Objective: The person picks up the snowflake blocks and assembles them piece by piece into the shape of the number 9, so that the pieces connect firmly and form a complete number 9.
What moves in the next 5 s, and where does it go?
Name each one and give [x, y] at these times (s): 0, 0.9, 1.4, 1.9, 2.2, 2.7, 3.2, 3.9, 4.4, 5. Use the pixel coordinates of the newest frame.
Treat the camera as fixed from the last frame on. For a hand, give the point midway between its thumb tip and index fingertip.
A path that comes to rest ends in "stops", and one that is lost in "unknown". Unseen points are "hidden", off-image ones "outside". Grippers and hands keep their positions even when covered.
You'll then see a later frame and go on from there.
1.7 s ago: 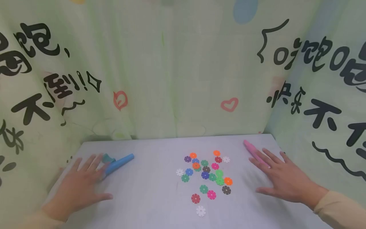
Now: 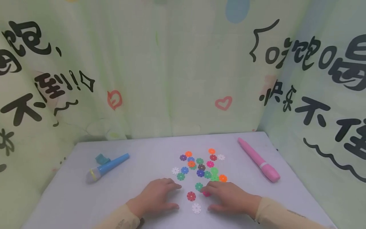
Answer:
red snowflake block: [191, 196] [191, 197] [191, 198] [191, 199] [189, 200] [186, 196] [178, 197] [178, 193] [179, 193] [180, 195]
white snowflake block: [196, 208] [196, 208] [196, 209] [197, 208] [198, 208] [198, 205] [193, 193] [186, 190] [185, 190] [185, 194]
left hand: [185, 195] [197, 195] [196, 194] [195, 196] [194, 196] [192, 197] [184, 197] stops
right hand: [209, 199] [200, 204] [201, 206] [201, 206] [201, 205] [203, 201] [197, 190] [191, 187] [190, 188] [190, 191]

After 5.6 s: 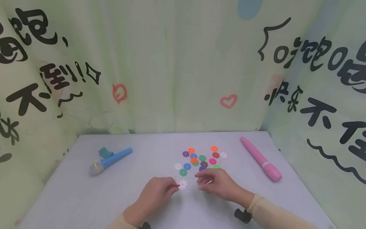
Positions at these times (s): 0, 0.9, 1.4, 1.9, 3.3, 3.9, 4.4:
pink snowflake block: hidden [208, 189] [209, 189] [208, 189] [187, 185] stops
right hand: [201, 181] [213, 187] [213, 187] [212, 187] [191, 184] [190, 186] [191, 187]

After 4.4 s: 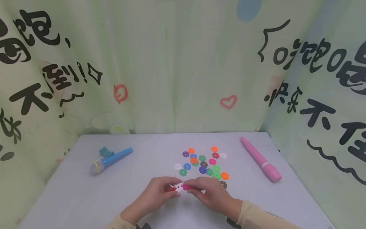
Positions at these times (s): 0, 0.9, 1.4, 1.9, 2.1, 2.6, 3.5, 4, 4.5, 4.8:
red snowflake block: [172, 190] [173, 188] [171, 189] [171, 187] [167, 187] [166, 187] [164, 187] [163, 186] [164, 185] [166, 188]
white snowflake block: [178, 187] [179, 186] [178, 187] [178, 186] [174, 184] stops
pink snowflake block: [186, 187] [186, 185] [186, 187] [185, 186] [181, 184] [179, 185] [177, 183] stops
teal green snowflake block: [201, 183] [201, 183] [201, 183] [201, 183] [201, 183] [201, 183] [202, 184] [197, 183] [191, 181] [188, 181]
left hand: [187, 187] [187, 185] [186, 186] [187, 185] [184, 184] [182, 184] [181, 183] [181, 183] [181, 180] [183, 183]
right hand: [190, 187] [191, 184] [190, 188] [190, 185] [194, 180] [208, 181] [206, 182] [201, 181] [194, 179] [192, 179]

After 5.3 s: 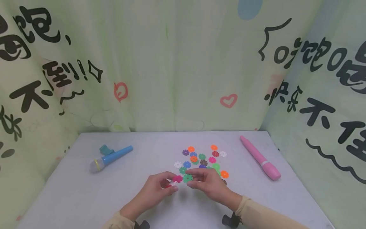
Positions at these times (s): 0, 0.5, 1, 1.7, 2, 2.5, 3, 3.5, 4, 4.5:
red snowflake block: [168, 187] [170, 192] [171, 195] [173, 196] [172, 196] [169, 195] [165, 197] stops
pink snowflake block: [178, 179] [178, 180] [179, 181] [180, 181] [177, 180] [173, 180] [168, 182] stops
teal green snowflake block: [188, 178] [187, 178] [187, 179] [188, 182] [185, 179] [181, 178] [176, 178] stops
right hand: [191, 176] [190, 176] [190, 178] [191, 179] [189, 178] [191, 178] [218, 178] [218, 179] [224, 181] [228, 182]

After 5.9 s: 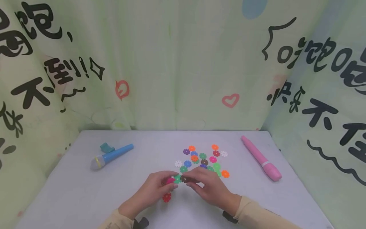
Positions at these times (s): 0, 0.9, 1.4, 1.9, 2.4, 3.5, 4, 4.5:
pink snowflake block: [170, 181] [171, 183] [166, 179] [165, 180] [166, 180] [163, 180] stops
teal green snowflake block: [177, 179] [177, 181] [172, 177] [171, 178] [171, 178] [168, 177] stops
dark brown snowflake block: [184, 179] [184, 181] [179, 177] [179, 177] [178, 177] [175, 175] stops
lime green snowflake block: [216, 175] [216, 175] [216, 175] [216, 175] [216, 174] [214, 175] [210, 177] [194, 178]
left hand: [184, 179] [184, 181] [178, 178] stops
right hand: [190, 179] [190, 180] [209, 177] [222, 174] [219, 174] [217, 174] [213, 176] [198, 177]

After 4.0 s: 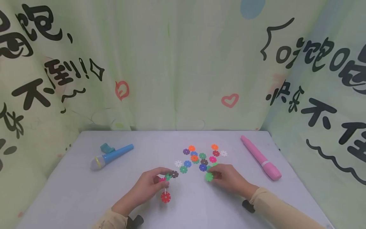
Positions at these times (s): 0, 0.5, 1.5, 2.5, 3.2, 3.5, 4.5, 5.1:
dark brown snowflake block: [174, 174] [173, 174] [174, 178] [176, 180] [177, 180] [177, 180] [177, 182] [177, 178]
lime green snowflake block: [209, 177] [193, 177] [187, 177] [186, 179] [186, 179] [186, 179] [184, 181] [184, 177]
left hand: [176, 176] [177, 177] [180, 180] [180, 181] [182, 181] [183, 180] [183, 181] [184, 177]
right hand: [213, 175] [198, 177] [191, 176] [190, 178] [190, 178] [190, 178] [188, 180] [188, 177]

